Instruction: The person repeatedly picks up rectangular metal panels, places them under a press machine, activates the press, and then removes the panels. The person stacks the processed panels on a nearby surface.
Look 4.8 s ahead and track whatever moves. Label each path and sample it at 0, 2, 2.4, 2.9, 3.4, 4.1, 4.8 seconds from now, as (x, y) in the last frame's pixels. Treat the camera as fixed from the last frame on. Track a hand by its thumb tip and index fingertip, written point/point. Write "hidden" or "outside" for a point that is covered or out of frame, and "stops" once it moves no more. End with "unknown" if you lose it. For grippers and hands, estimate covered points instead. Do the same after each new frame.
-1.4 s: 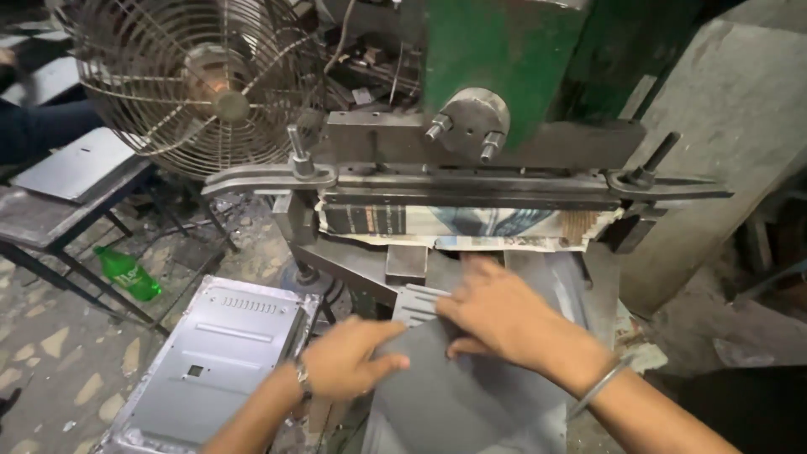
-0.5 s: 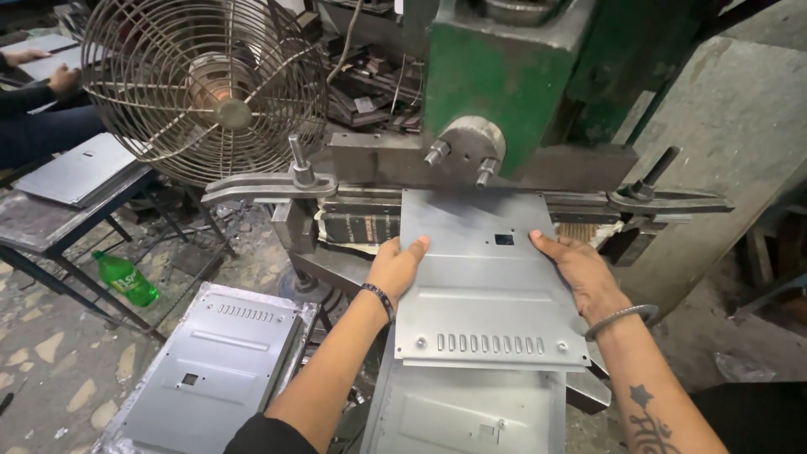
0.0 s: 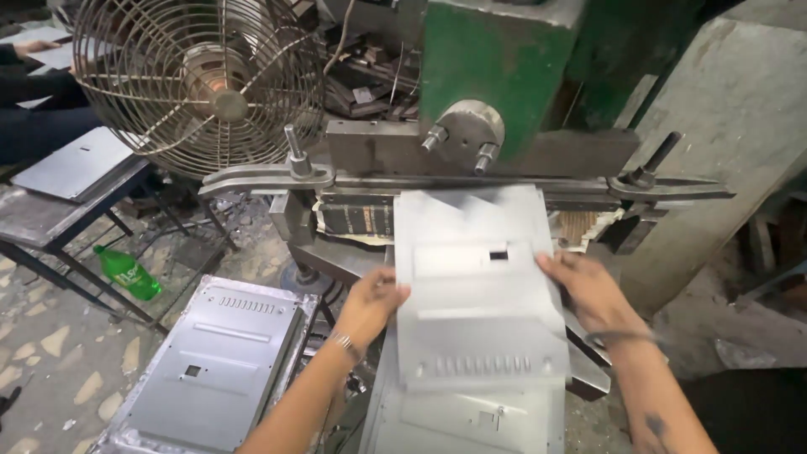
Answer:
grey vented metal panel: (477, 284) hidden (470, 419) stops
grey vented metal panel: (214, 364) (405, 336) (482, 270) (481, 272) (482, 272) (455, 334) (475, 264)
right hand: (543, 258)/(536, 265) (481, 322)/(468, 307) (534, 253)/(524, 262) (531, 254)/(525, 260) (534, 253)/(529, 259) (485, 290)/(486, 282) (533, 229)/(537, 238)

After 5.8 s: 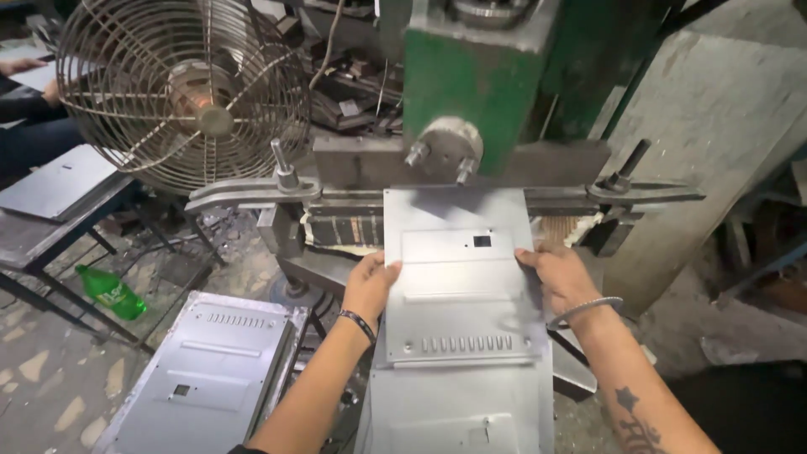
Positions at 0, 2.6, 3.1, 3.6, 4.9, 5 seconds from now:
grey vented metal panel: (462, 271) (459, 418) stops
grey vented metal panel: (206, 383) hidden (463, 279) (470, 282) (536, 324) (509, 332)
right hand: (521, 250)/(520, 250) (454, 355)/(429, 357) (528, 271)/(517, 282) (530, 271)/(519, 280) (573, 301)/(598, 301) (566, 290)/(576, 304)

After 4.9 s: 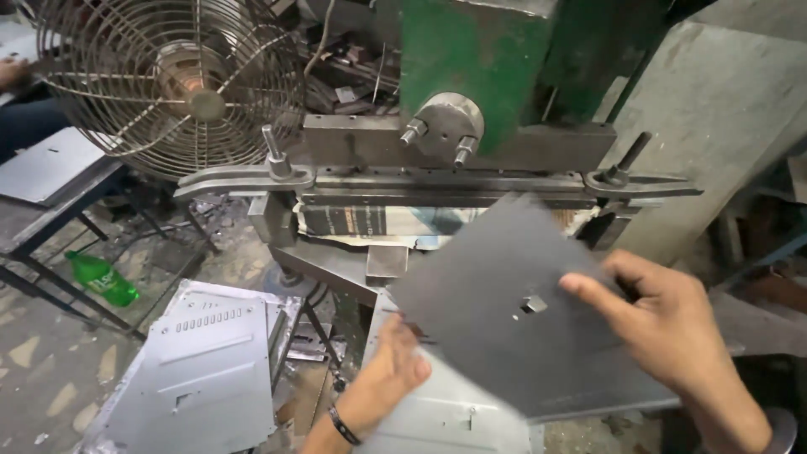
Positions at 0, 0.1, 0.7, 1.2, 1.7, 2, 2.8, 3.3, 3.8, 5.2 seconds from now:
grey vented metal panel: (530, 315) (502, 323) (471, 268) (464, 270) (459, 274) (461, 275) (433, 398) (450, 418) (447, 417) (444, 401)
left hand: (425, 364)/(401, 314) (426, 360)/(418, 319) (403, 245)/(410, 241) (399, 250)/(397, 250) (394, 247)/(396, 242) (397, 246)/(395, 241) (343, 350)/(339, 332) (391, 369)/(396, 372) (396, 370)/(378, 357) (386, 327)/(382, 339)
right hand: (567, 293)/(592, 294) (559, 283)/(570, 297) (521, 216)/(516, 227) (523, 232)/(518, 236) (513, 230)/(510, 241) (517, 231)/(512, 239) (585, 341)/(604, 341) (513, 384)/(515, 388) (513, 416)/(518, 407) (497, 355)/(502, 372)

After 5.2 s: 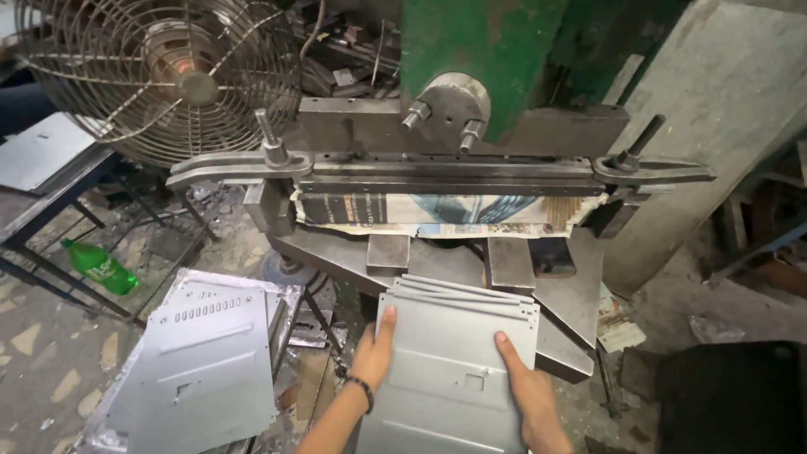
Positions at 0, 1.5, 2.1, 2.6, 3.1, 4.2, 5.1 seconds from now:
grey vented metal panel: (206, 370) (206, 370) (206, 370) (190, 379) (138, 450) (468, 256) (481, 254)
left hand: (389, 311)/(384, 323) (410, 317)/(408, 342) (405, 324)/(407, 319) (269, 301)/(250, 306) outside (402, 247)/(410, 246) (432, 302)/(429, 282)
right hand: (501, 339)/(506, 356) (524, 359)/(518, 380) (520, 362)/(526, 376) (577, 376)/(568, 383) (562, 362)/(549, 361) (534, 267)/(520, 273) (538, 264)/(554, 239)

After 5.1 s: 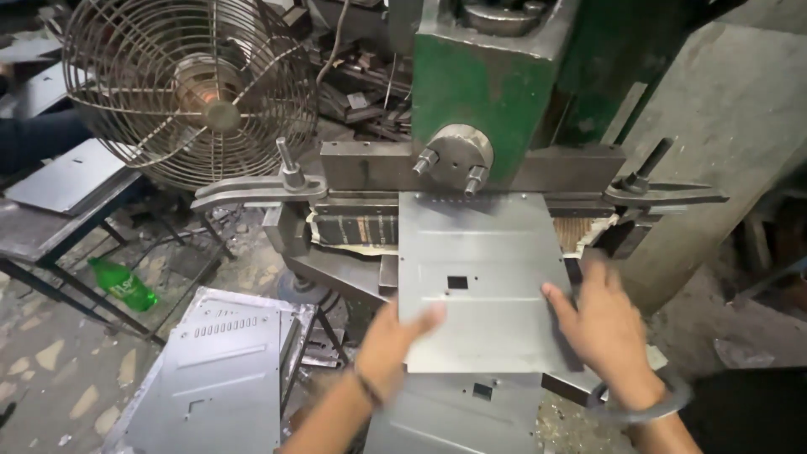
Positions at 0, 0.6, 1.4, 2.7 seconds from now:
grey vented metal panel: (484, 280) (431, 397) (473, 279) (474, 292)
left hand: (440, 323)/(437, 303) (386, 328)/(373, 279) (392, 280)/(406, 291) (402, 307)/(405, 304)
right hand: (544, 286)/(559, 262) (469, 382)/(469, 362) (528, 263)/(522, 266) (527, 280)/(521, 281)

